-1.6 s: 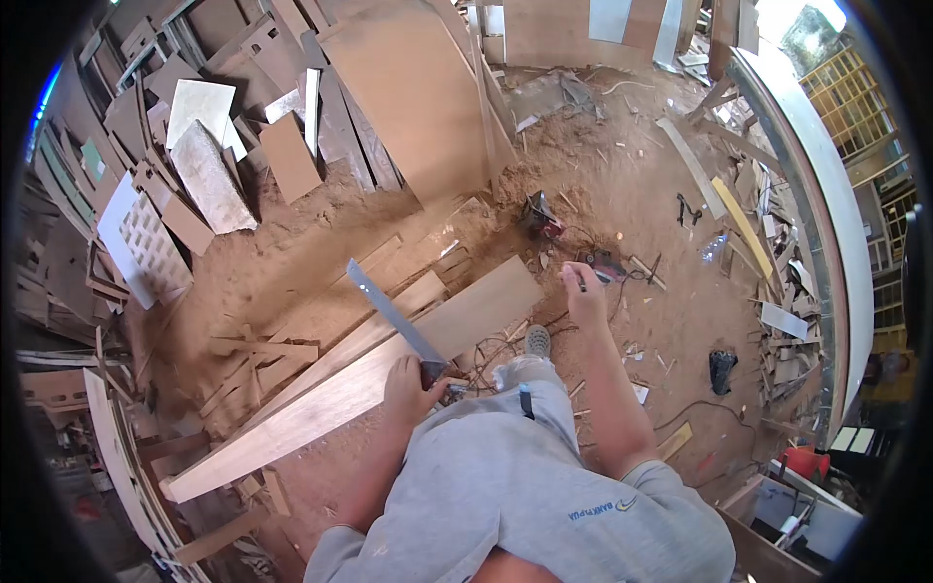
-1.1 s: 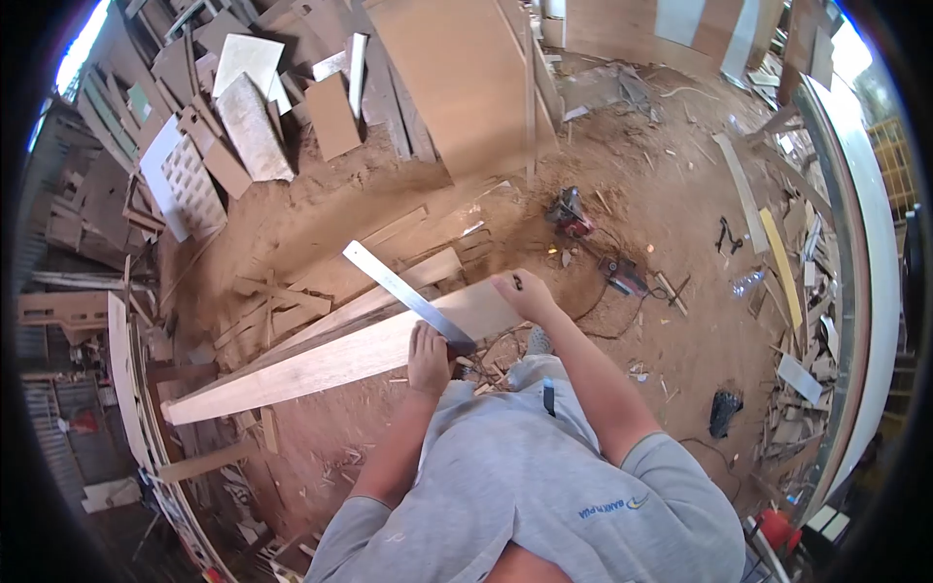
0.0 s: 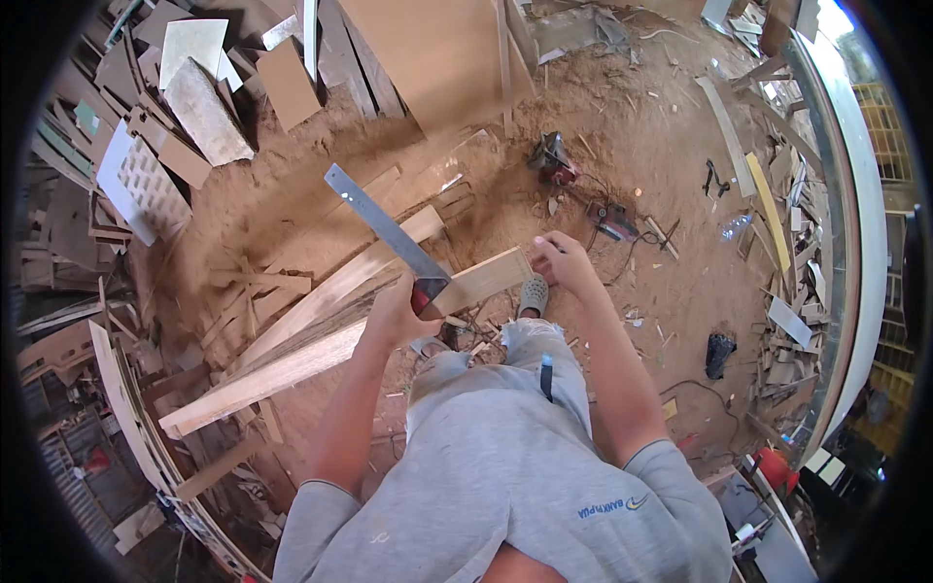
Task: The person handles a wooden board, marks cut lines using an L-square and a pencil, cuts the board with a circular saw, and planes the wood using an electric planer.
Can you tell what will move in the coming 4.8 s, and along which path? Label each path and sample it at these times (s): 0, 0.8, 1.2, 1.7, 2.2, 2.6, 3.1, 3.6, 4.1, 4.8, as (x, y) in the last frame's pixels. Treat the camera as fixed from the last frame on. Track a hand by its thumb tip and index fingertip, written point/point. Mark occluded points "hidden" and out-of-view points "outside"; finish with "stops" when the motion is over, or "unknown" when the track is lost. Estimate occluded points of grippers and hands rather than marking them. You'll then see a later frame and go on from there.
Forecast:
long pale wooden board: (343, 345) (327, 351) (348, 339) (383, 327) (383, 328) (374, 334) (392, 326) (378, 320) (376, 322) (386, 319)
metal L-square with red handle: (394, 236) (343, 285) (285, 315) (314, 296) (316, 297) (396, 259) (420, 238) (409, 213) (444, 204) (527, 231)
dark pencil: (553, 245) (566, 254) (530, 246) (558, 232) (583, 220) (580, 217) (573, 206) (564, 202) (578, 234) (597, 282)
left hand: (441, 323)/(420, 289) (406, 344)/(376, 321) (358, 358)/(319, 330) (390, 347)/(355, 323) (393, 343)/(353, 321) (469, 311)/(433, 282) (499, 284)/(472, 250) (491, 266)/(453, 244) (479, 257)/(457, 239) (498, 207)/(488, 201)
right hand: (536, 243)/(535, 248) (552, 249)/(542, 231) (522, 252)/(513, 239) (574, 213)/(553, 216) (604, 203)/(563, 200) (596, 207)/(562, 204) (589, 206)/(560, 205) (576, 189)/(552, 201) (559, 183)/(551, 226) (570, 287)/(584, 277)

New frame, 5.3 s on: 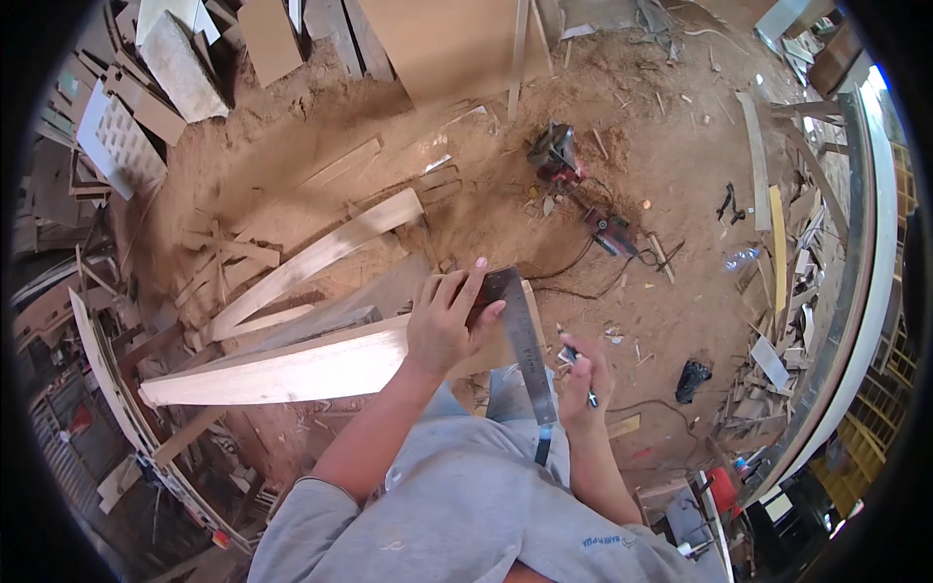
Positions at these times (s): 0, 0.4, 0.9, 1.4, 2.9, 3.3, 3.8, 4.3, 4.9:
long pale wooden board: (338, 369) (338, 369) (338, 369) (338, 369) (338, 369) (268, 381) (267, 376) (284, 380) (283, 380)
metal L-square with red handle: (520, 324) (521, 314) (521, 318) (525, 322) (269, 415) (256, 362) (262, 358) (248, 342) (233, 341)
dark pencil: (582, 379) (554, 353) (549, 350) (574, 405) (588, 309) hidden hidden hidden hidden
left hand: (499, 306)/(483, 261) (500, 304)/(487, 262) (500, 305)/(488, 263) (500, 304)/(487, 265) (256, 471)/(227, 449) (307, 409)/(272, 396) (307, 406)/(262, 378) (287, 397)/(252, 366) (283, 398)/(252, 384)
right hand: (573, 359)/(570, 342) (543, 342)/(542, 316) (538, 338)/(537, 314) (559, 386)/(555, 372) (572, 291)/(560, 289) (514, 280)/(523, 297) (529, 299)/(533, 312) (534, 307)/(536, 305) (538, 311)/(518, 306)

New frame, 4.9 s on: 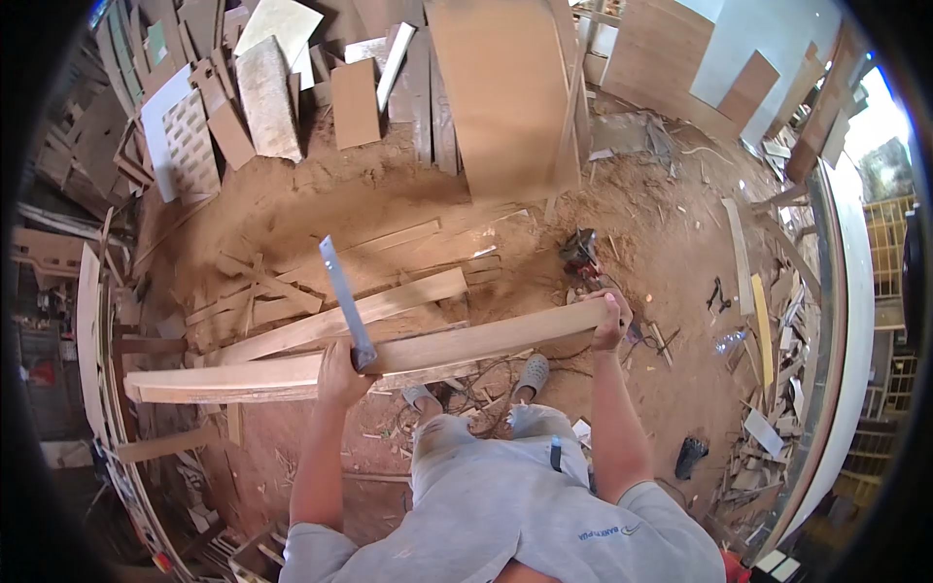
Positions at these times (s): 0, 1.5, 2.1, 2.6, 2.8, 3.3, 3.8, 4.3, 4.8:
long pale wooden board: (382, 359) (395, 356) (419, 329) (438, 317) stops
metal L-square with red handle: (350, 309) (391, 318) (562, 266) (568, 270) stops
dark pencil: hidden hidden (625, 253) (616, 245) (607, 244) (599, 256) (594, 249) stops
left hand: (377, 375)/(355, 353) (399, 369)/(385, 342) (541, 291)/(549, 275) (540, 293)/(553, 277) stops
right hand: (610, 296)/(596, 297) (591, 302)/(589, 299) (614, 245)/(605, 245) (608, 241)/(599, 244) (598, 240)/(591, 247) (590, 254)/(586, 265) (586, 248)/(588, 259) stops

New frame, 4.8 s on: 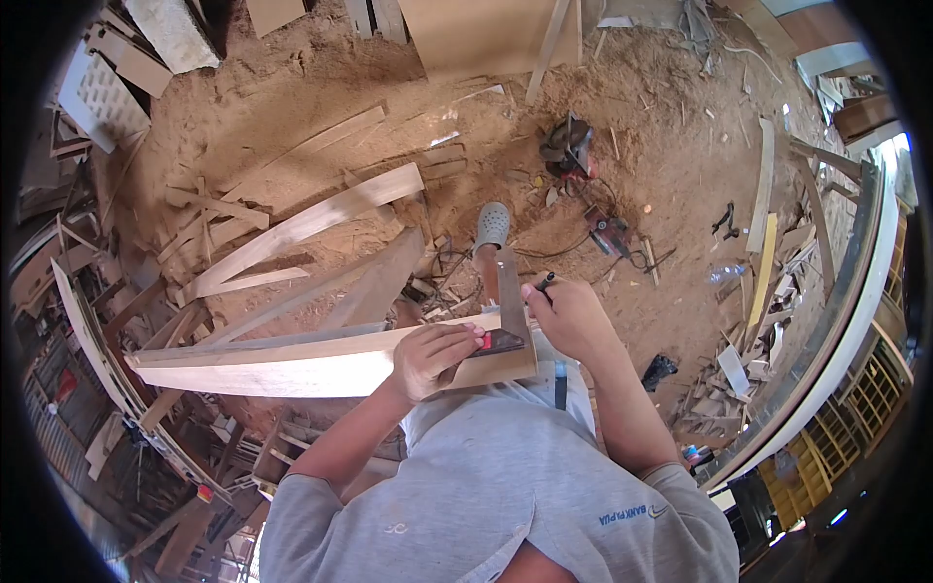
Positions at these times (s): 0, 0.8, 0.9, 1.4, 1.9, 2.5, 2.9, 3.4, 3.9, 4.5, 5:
long pale wooden board: (329, 367) (328, 370) (327, 370) (317, 383) (195, 320) stops
metal L-square with red handle: (513, 312) (512, 314) (511, 314) (510, 317) (219, 395) (224, 450) (210, 446) (166, 417) (143, 379) stops
dark pencil: (544, 283) (540, 275) (536, 277) (588, 270) (278, 410) (220, 477) (198, 461) (163, 431) (149, 394) stops
left hand: (462, 354)/(481, 339) (463, 355)/(480, 339) (464, 355)/(479, 340) (463, 354)/(478, 343) (238, 435)/(238, 426) (249, 465)/(246, 460) (229, 459)/(229, 456) (179, 426)/(179, 425) (153, 389)/(154, 387) stops
right hand: (528, 290)/(535, 301) (525, 282)/(543, 301) (522, 284)/(541, 304) (566, 267)/(551, 276) (261, 406)/(264, 397) (227, 482)/(222, 476) (205, 467)/(201, 461) (170, 437)/(166, 433) (154, 396)/(147, 396) stops

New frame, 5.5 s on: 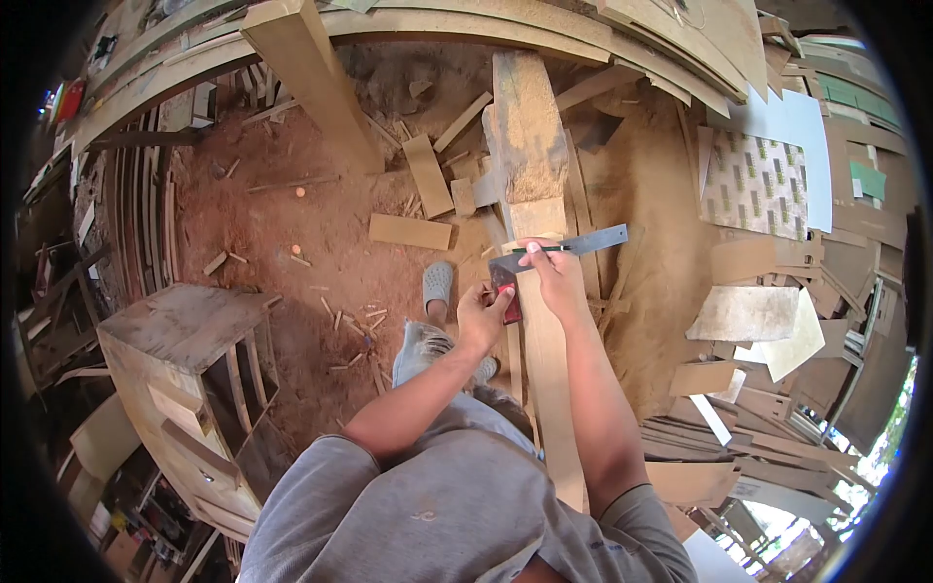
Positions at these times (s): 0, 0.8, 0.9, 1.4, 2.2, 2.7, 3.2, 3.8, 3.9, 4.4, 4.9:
metal L-square with red handle: (528, 259) (565, 250) (550, 250) (638, 374) (545, 563) (455, 560) (293, 550) (230, 511) (234, 522) (264, 536) (264, 536)
dark pencil: (551, 248) (523, 259) (580, 269) (613, 392) (510, 545) (421, 534) hidden hidden hidden hidden hidden
left hand: (508, 289)/(505, 290) (506, 291)/(503, 290) (505, 289)/(502, 288) (590, 328)/(582, 327) (564, 519)/(565, 511) (488, 515)/(486, 508) (435, 512)/(439, 504) (428, 530)/(436, 525) (429, 529)/(437, 525) (494, 553)/(500, 547) (537, 576)/(539, 573)
right hand: (533, 245)/(524, 246) (510, 253)/(508, 262) (567, 264)/(557, 267) (608, 394)/(614, 387) (519, 547)/(505, 539) (431, 539)/(415, 527) (292, 522)/(294, 513) (225, 492)/(211, 482) (235, 502)/(220, 495) (414, 542)/(413, 538) outside

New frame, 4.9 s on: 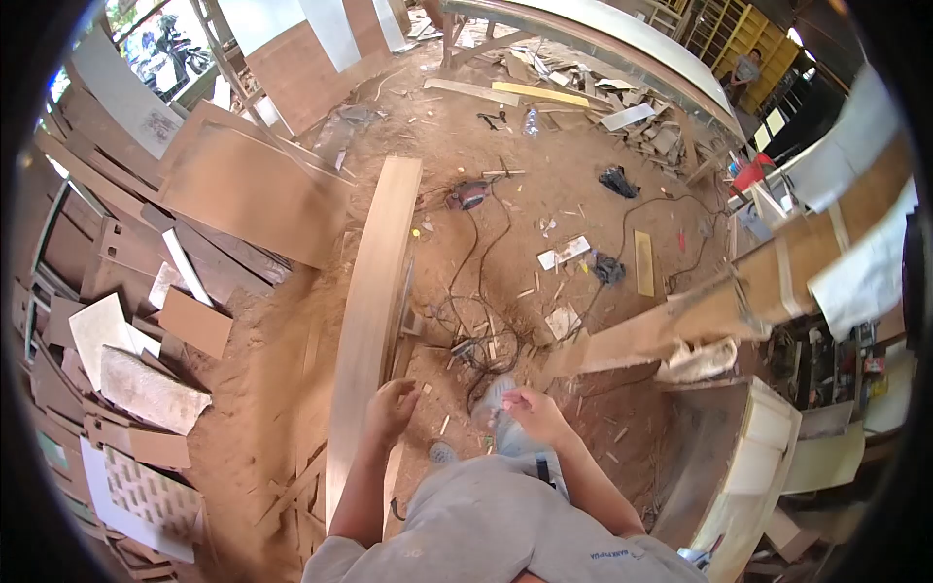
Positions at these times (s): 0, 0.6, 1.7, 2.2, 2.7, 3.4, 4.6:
long pale wooden board: (364, 343) (372, 231) (365, 184) (350, 151) (362, 181) (357, 267) (370, 240)
red circular saw: (397, 202) (397, 202) (396, 204) (420, 152) (447, 98) (464, 108) (491, 114)
left hand: (416, 393)/(412, 384) (416, 181)/(402, 170) (411, 171)/(379, 182) (400, 154)/(374, 167) (404, 159)/(377, 164) (391, 160)/(376, 162) (399, 169)/(373, 173)
right hand: (507, 406)/(508, 396) (474, 167)/(472, 170) (407, 223)/(408, 224) (414, 152)/(413, 151) (455, 92)/(460, 92) (478, 105)/(484, 104) (505, 121)/(508, 123)

